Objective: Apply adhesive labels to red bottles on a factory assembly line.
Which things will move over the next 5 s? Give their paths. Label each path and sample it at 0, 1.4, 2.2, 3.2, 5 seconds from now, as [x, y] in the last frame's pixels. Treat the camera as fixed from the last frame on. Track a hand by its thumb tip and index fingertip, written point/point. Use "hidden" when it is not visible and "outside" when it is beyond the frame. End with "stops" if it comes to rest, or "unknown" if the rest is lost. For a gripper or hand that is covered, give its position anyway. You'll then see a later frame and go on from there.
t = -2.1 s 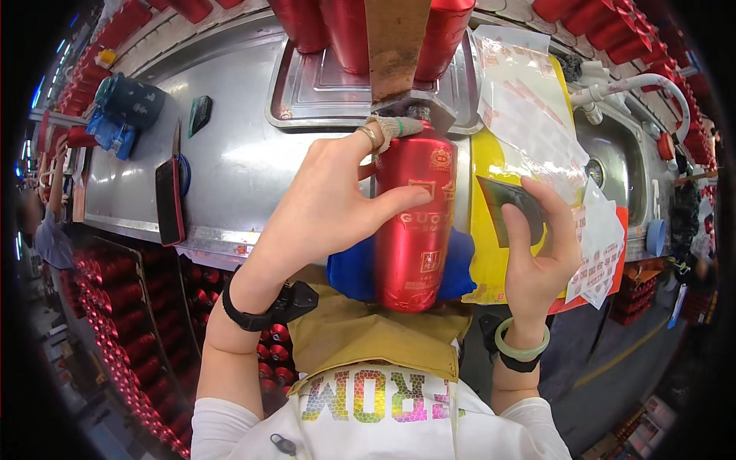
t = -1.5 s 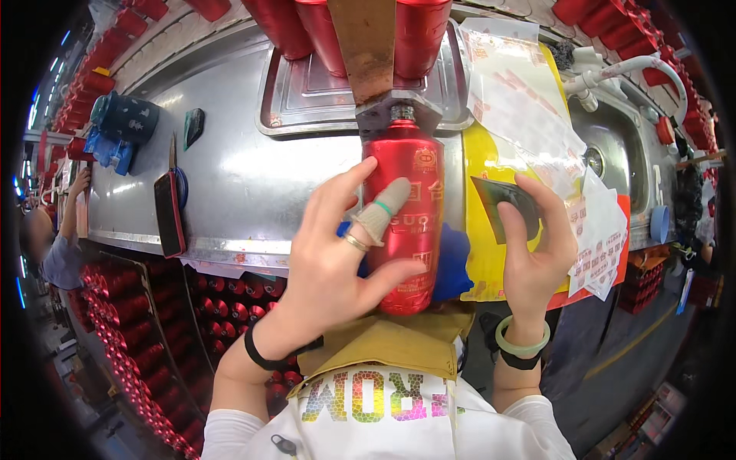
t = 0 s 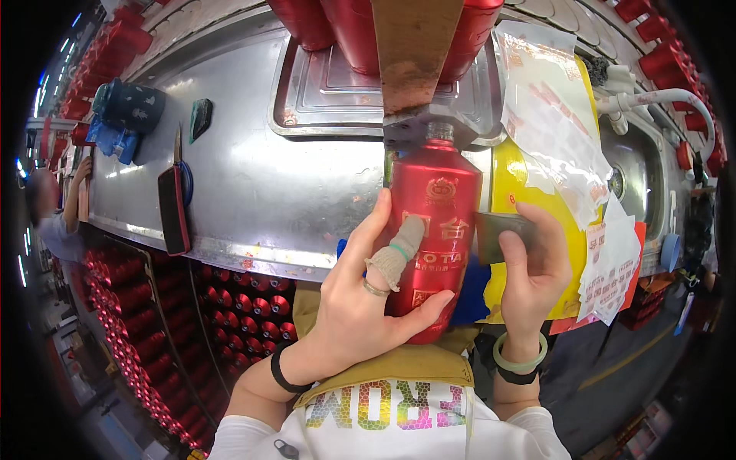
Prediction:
red bottle: [432, 236] [435, 231] [430, 238] [428, 239] [515, 280]
dark flat scraper: [501, 237] [503, 229] [513, 212] [514, 215] hidden
left hand: [439, 294]/[414, 220] [446, 302]/[410, 225] [399, 219]/[404, 149] [431, 212]/[416, 150] [428, 182]/[422, 173]
right hand: [501, 235]/[519, 207] [501, 228]/[515, 195] [465, 211]/[471, 164] [467, 212]/[471, 165] [462, 305]/[489, 242]

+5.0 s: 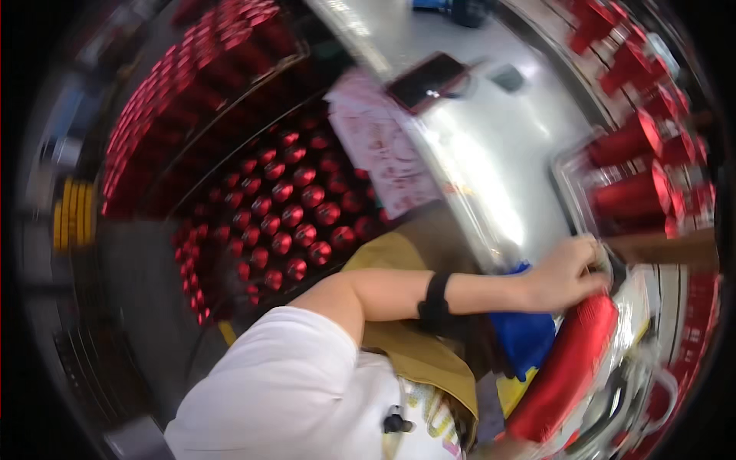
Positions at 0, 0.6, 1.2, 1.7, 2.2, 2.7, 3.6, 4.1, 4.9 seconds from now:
red bottle: [566, 366] [192, 201] [210, 221] [232, 219] hidden hidden hidden hidden hidden
red bottle: [630, 193] [630, 193] [630, 193] [630, 193] [630, 193] [639, 184] [537, 317] [549, 297] [552, 298]
dark flat scraper: hidden hidden hidden hidden [449, 230] [528, 352] hidden hidden hidden
left hand: [605, 281]/[598, 275] [171, 208]/[175, 202] [202, 229]/[203, 221] [222, 220]/[221, 218] [316, 90]/[322, 74] [640, 202]/[655, 161] [582, 287]/[571, 276] [576, 289]/[585, 241] [549, 322]/[583, 260]
right hand: [510, 360]/[572, 336] [469, 245]/[483, 187] [504, 249]/[505, 197] [501, 262]/[513, 208] [456, 240]/[465, 199] [513, 331]/[543, 307] [480, 360]/[566, 337] [514, 364]/[563, 337] [599, 373]/[598, 377]

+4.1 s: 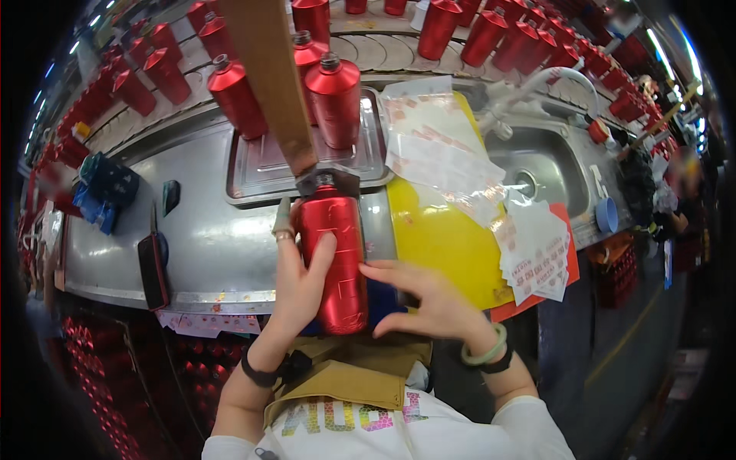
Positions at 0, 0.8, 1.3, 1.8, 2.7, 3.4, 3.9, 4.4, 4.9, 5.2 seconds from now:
left hand: [327, 236]/[298, 199] [350, 274]/[308, 213] [354, 315]/[307, 242] [334, 293]/[303, 244] [352, 303]/[314, 240] [355, 305]/[305, 240] [353, 299]/[304, 241] [354, 307]/[301, 242] unknown
right hand: [380, 321]/[379, 260] [510, 169]/[516, 171] [476, 189]/[480, 186] [353, 293]/[364, 294] [357, 288]/[373, 266] [346, 280]/[370, 259] [352, 273]/[373, 260] [354, 272]/[369, 264] [355, 270]/[370, 264] [347, 279]/[370, 262]

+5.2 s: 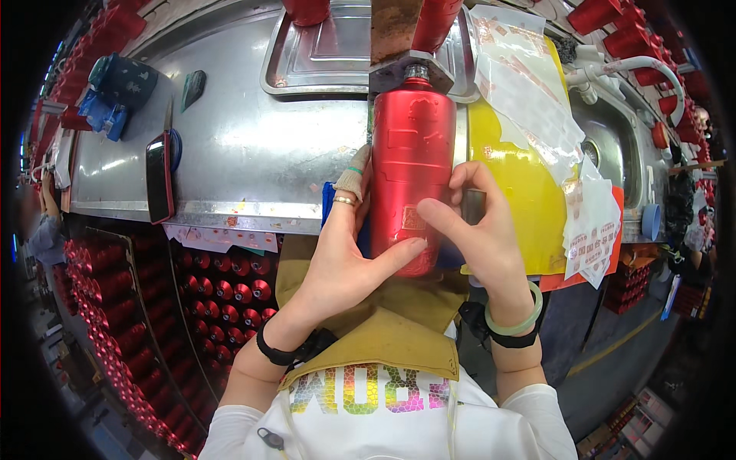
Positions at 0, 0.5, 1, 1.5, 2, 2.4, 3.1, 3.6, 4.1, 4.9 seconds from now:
red bottle: [411, 176] [411, 176] [412, 175] [413, 176] [413, 176] [409, 174] [414, 171] [390, 168] [386, 172] [411, 176]
dark flat scraper: [473, 206] [477, 203] [472, 208] [474, 198] [436, 209] [458, 203] [507, 204] hidden hidden [584, 163]
small square gold label: [414, 217] [415, 218] [416, 218] [417, 217] [413, 216] [410, 216] [413, 212] [381, 212] [376, 219] [413, 223]
left hand: [419, 244]/[365, 151] [418, 238]/[365, 150] [416, 223]/[365, 149] [418, 229]/[362, 151] [347, 189]/[357, 153] [390, 223]/[363, 153] [403, 259]/[424, 232] [384, 258]/[396, 225] [372, 255]/[385, 220] [409, 268]/[380, 156]
right hand: [418, 206]/[448, 190] [439, 187]/[447, 192] [463, 181]/[460, 180] [469, 185]/[471, 164] [454, 237]/[433, 220] [469, 198]/[492, 171] [508, 203]/[515, 175] [566, 194]/[575, 192] [585, 174]/[588, 169] [547, 136]/[542, 122]

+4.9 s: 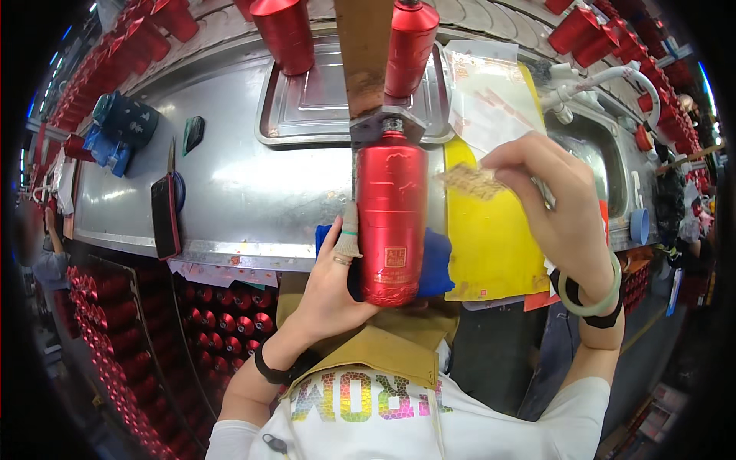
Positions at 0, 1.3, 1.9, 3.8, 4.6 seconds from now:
dark flat scraper: [543, 192] [443, 159] [448, 195] [455, 187] [447, 179]
large gold lettering label: [469, 181] [391, 198] [395, 201] stops
left hand: [394, 297]/[361, 201] [398, 217]/[363, 154] [370, 187]/[356, 149] [366, 174]/[361, 148] [380, 168]/[365, 135]
right hand: [507, 171]/[500, 160] [397, 159]/[405, 142] [423, 176]/[419, 150] [413, 178]/[418, 149] [397, 180]/[412, 151]

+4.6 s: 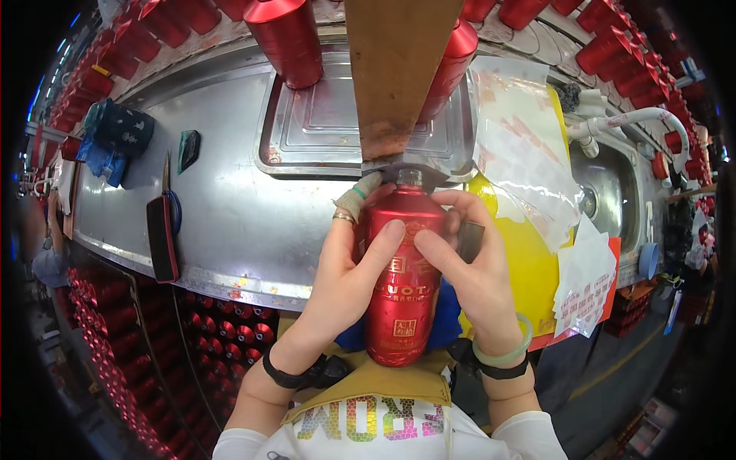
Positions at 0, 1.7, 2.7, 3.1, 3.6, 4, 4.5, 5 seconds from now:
dark flat scraper: [470, 240] [470, 239] [517, 190] [464, 258] [470, 254] [463, 254] [466, 255] [479, 239]
large gold lettering label: [408, 266] [409, 267] [409, 261] [406, 257] [400, 257] [396, 256] [397, 256] [407, 256]
left hand: [397, 226]/[380, 177] [395, 221]/[386, 180] [374, 256]/[369, 202] [383, 245]/[384, 200] [407, 253]/[391, 204] [418, 257]/[395, 211] [400, 245]/[388, 205] [356, 241]/[376, 206]
right hand: [415, 241]/[433, 201] [419, 237]/[433, 201] [526, 185]/[518, 151] [420, 260]/[443, 207] [445, 245]/[441, 206] [435, 247]/[438, 203] [437, 250]/[438, 202] [473, 240]/[478, 209]

